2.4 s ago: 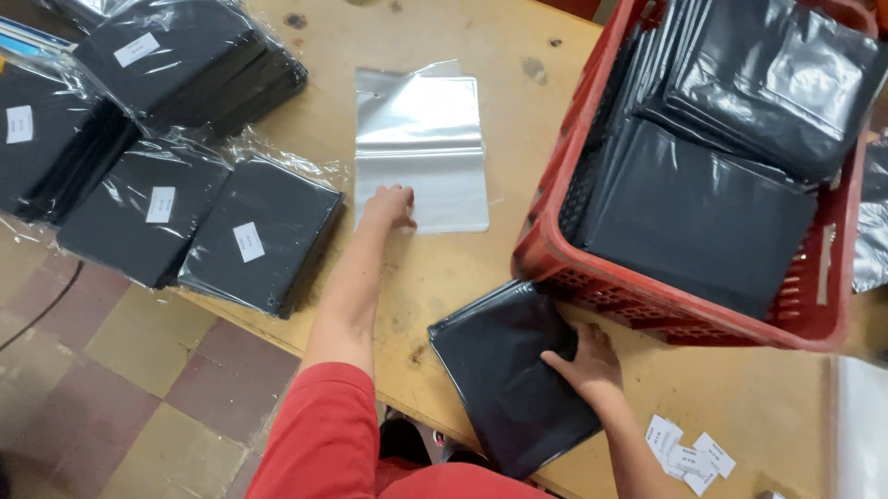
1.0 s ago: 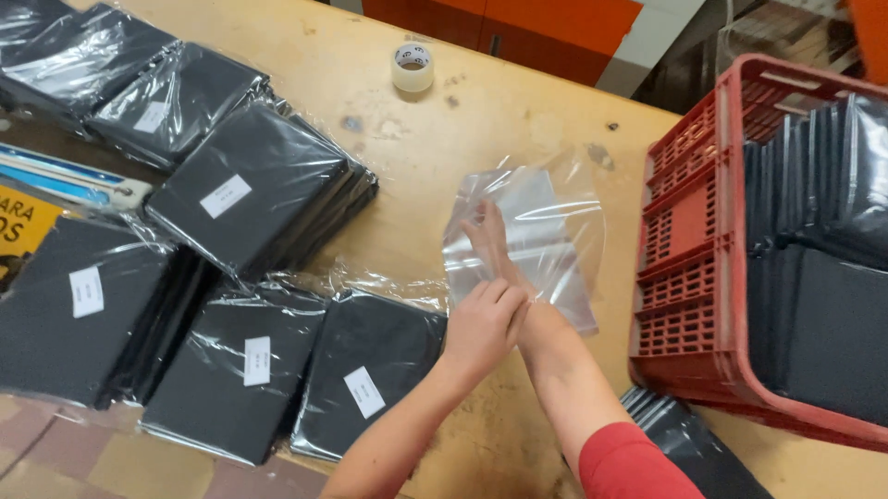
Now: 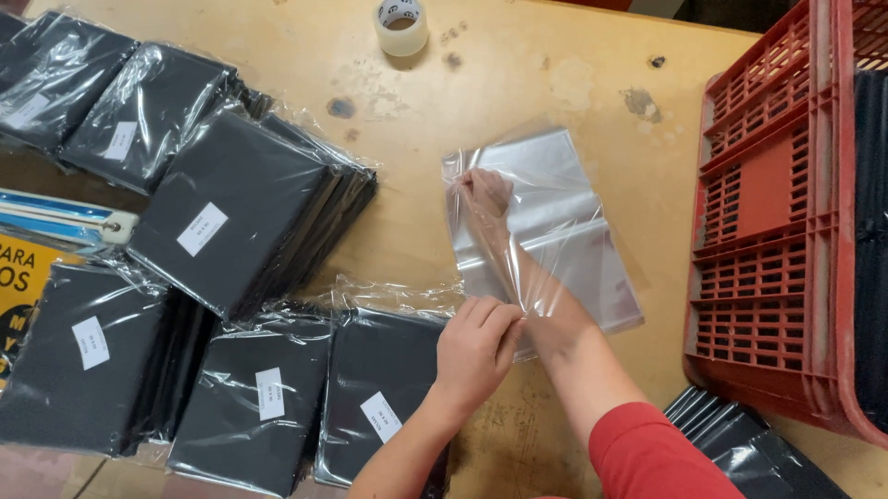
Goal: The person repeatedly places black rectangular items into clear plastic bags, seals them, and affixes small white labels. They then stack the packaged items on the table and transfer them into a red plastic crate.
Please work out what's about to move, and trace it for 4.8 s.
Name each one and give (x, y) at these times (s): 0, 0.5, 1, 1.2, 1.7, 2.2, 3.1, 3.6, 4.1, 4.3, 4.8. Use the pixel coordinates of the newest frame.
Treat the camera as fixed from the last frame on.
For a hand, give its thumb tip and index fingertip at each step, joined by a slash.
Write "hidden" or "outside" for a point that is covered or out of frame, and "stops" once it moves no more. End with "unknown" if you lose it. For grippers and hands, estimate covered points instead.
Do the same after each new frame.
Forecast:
clear plastic bag: (516, 229) (510, 213) (486, 235) (477, 248) (493, 290) (524, 319) (558, 333) (544, 344) (525, 366) (525, 374) (557, 368)
left hand: (520, 319)/(518, 322) (519, 308)/(517, 313) (490, 291)/(487, 299) (509, 316)/(502, 321) (570, 384)/(572, 379) (600, 421)/(580, 421) (589, 430)/(584, 425) (565, 438)/(562, 431) (540, 443)/(522, 431) (554, 458)/(539, 450) (543, 463)/(545, 467)
right hand: (461, 185)/(465, 183) (459, 185)/(462, 185) (460, 298)/(458, 265) (485, 319)/(479, 276) (604, 344)/(602, 344) (623, 368)/(627, 365) (610, 450)/(615, 451) (566, 446)/(573, 436) (566, 470)/(567, 443) (564, 441)/(565, 430) (620, 464)/(601, 440)

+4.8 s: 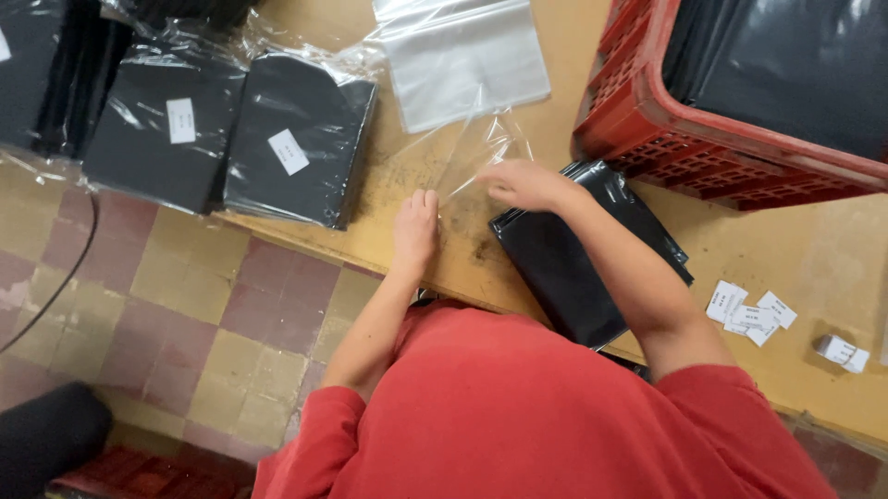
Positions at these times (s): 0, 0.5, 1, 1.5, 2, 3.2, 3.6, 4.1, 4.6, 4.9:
stack of folded black bags: (590, 254) (579, 250) (577, 247) (574, 252) (612, 242) (562, 265) (552, 276) (565, 276) (579, 284) (557, 269)
left hand: (431, 208)/(431, 208) (510, 242)/(502, 246) (509, 240)/(493, 216) (529, 271)/(504, 258) (538, 199)/(564, 216) (529, 253)/(516, 230) (519, 245)/(515, 234) (535, 272)/(518, 237) (539, 276)/(508, 254) (522, 255)/(501, 223)
right hand: (485, 185)/(475, 172) (617, 225)/(636, 201) (596, 248)/(612, 219) (599, 253)/(608, 227) (618, 312)/(641, 269) (622, 322)/(653, 299) (620, 335)/(633, 331) (631, 302)/(646, 291) (622, 297)/(631, 289) (597, 302)/(610, 292)

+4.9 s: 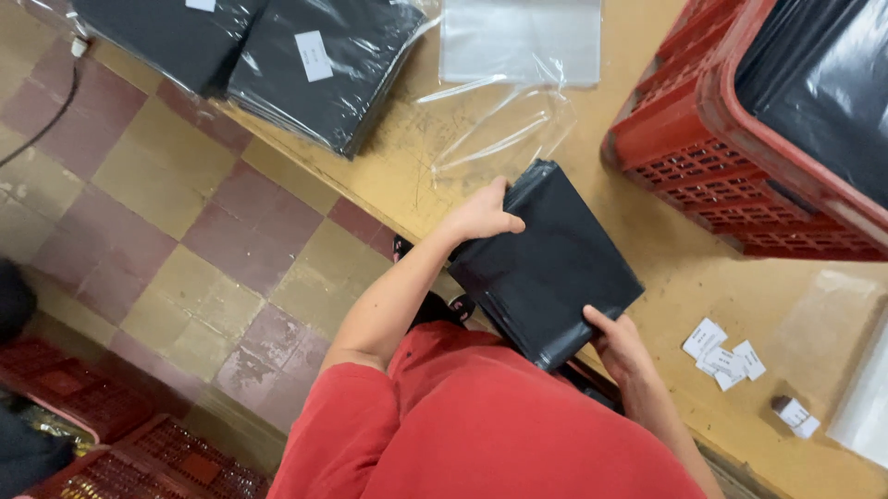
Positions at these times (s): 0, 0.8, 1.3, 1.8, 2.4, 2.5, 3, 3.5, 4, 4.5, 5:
stack of folded black bags: (547, 266) (543, 257) (542, 250) (545, 249) (549, 243) (549, 244) (550, 245) (547, 248) (543, 243) (537, 238) (535, 238)
left hand: (527, 231)/(511, 196) (492, 162)/(492, 158) (495, 184)/(499, 165) (479, 170)/(484, 164) (485, 176)/(474, 176) (495, 168)/(485, 165) (505, 163)/(509, 150) (551, 144)/(545, 141) (560, 174)/(560, 172) (476, 157)/(475, 158) (453, 194)/(461, 191)
right hand: (583, 303)/(597, 297) (561, 213)/(565, 161) (556, 211)/(558, 167) (560, 210)/(563, 170) (565, 198)/(573, 160) (569, 196)/(576, 159) (570, 189)/(573, 153) (550, 192)/(556, 149) (557, 172)/(579, 128) (581, 145)/(588, 146) (582, 163)/(584, 154)

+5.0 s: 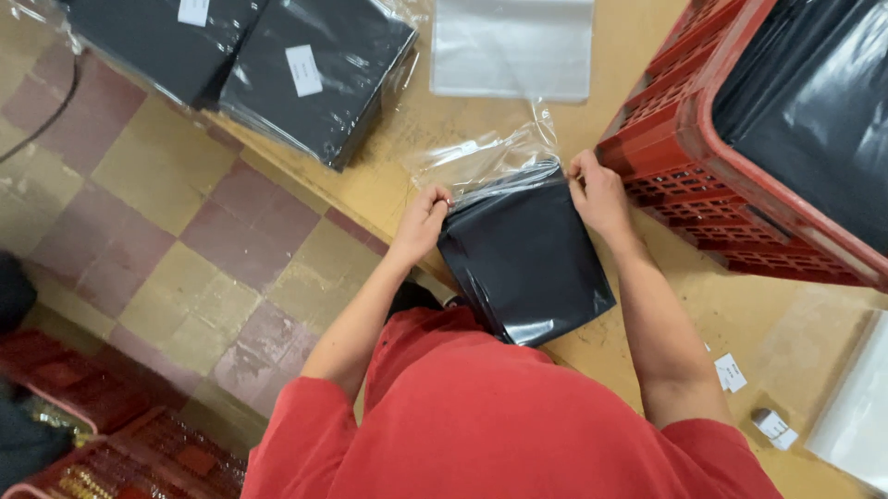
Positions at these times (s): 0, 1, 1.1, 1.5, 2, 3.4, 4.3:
clear plastic bag: (488, 159) (481, 158) (483, 160) (487, 173) (483, 167) (479, 168) (484, 193)
left hand: (445, 211)/(452, 208) (433, 211)/(433, 214) (432, 209)/(432, 212) (437, 231)/(443, 237) (442, 234)/(448, 224) (444, 244)/(440, 246) (464, 279)/(459, 285)
right hand: (573, 182)/(575, 173) (574, 183)/(574, 178) (576, 184)/(576, 180) (577, 184)/(576, 180) (573, 187)/(568, 184) (557, 192)/(567, 198) (575, 236)/(574, 220)

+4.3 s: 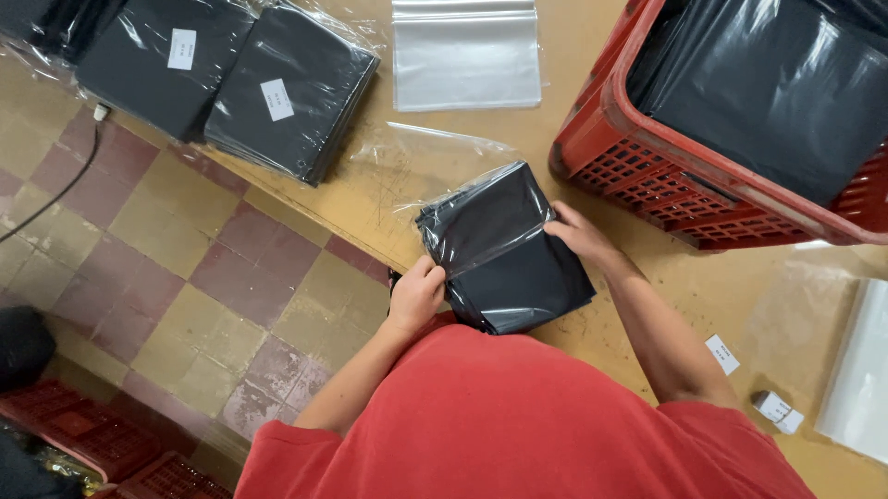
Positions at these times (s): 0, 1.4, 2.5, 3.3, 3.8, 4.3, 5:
clear plastic bag: (451, 194) (448, 197) (442, 220) (448, 226) (441, 230) (439, 192) (453, 225)
stack of folded black bags: (505, 249) (452, 256) (445, 245) (450, 244) (446, 248) (441, 220) (453, 216)
left hand: (440, 279)/(435, 284) (408, 179)/(398, 187) (397, 186)/(386, 189) (416, 223)/(390, 203) (420, 262)/(390, 231) (386, 228)/(372, 195) (384, 185)/(379, 190)
right hand: (539, 227)/(539, 212) (498, 181)/(506, 185) (467, 239)/(482, 211) (491, 202)/(499, 209) (476, 259)/(499, 230) (486, 255)/(510, 217) (518, 206)/(525, 214)

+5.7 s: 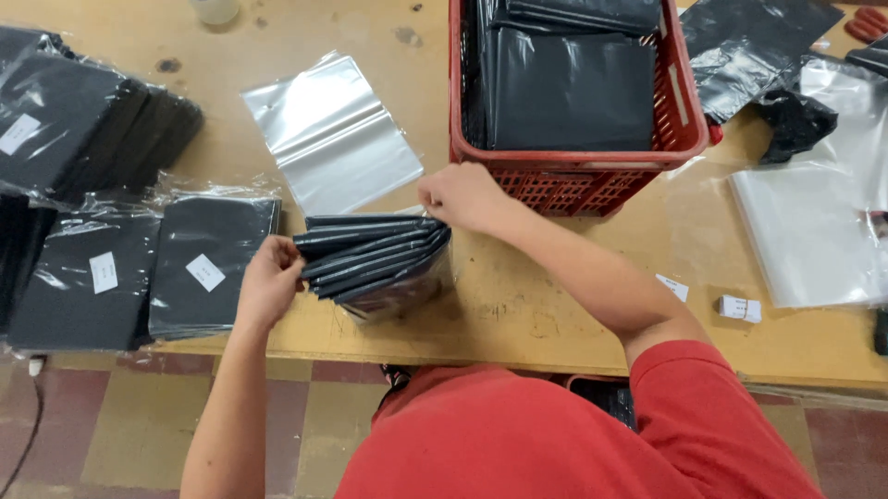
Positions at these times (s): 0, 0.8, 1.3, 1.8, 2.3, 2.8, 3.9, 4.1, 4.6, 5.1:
clear plastic bag: (377, 266) (360, 256) (360, 266) (387, 277) (388, 269) (377, 271) (391, 277) (386, 278) (366, 281) (370, 287)
stack of folded black bags: (375, 261) (370, 250) (362, 266) (380, 279) (369, 275) stops
small white label: (624, 292) (624, 292) (624, 292) (624, 292) (624, 292) (629, 287) (485, 277) (428, 278) (344, 272) (349, 275)
left hand: (301, 265)/(298, 255) (300, 269)/(296, 256) (430, 161)/(427, 157) (419, 276)/(388, 247) (493, 305)/(479, 268) (466, 305)/(465, 300) (475, 288)/(468, 290) (480, 295)/(468, 297) (450, 283)/(435, 278) (442, 359)/(434, 368)
right hand: (429, 208)/(432, 205) (407, 281)/(358, 192) (415, 267)/(430, 245) (460, 308)/(460, 302) (615, 287)/(621, 265) (621, 274)/(623, 264) (492, 273)/(487, 266) (436, 276)/(434, 270) (406, 259)/(400, 252) (396, 247)/(400, 217)

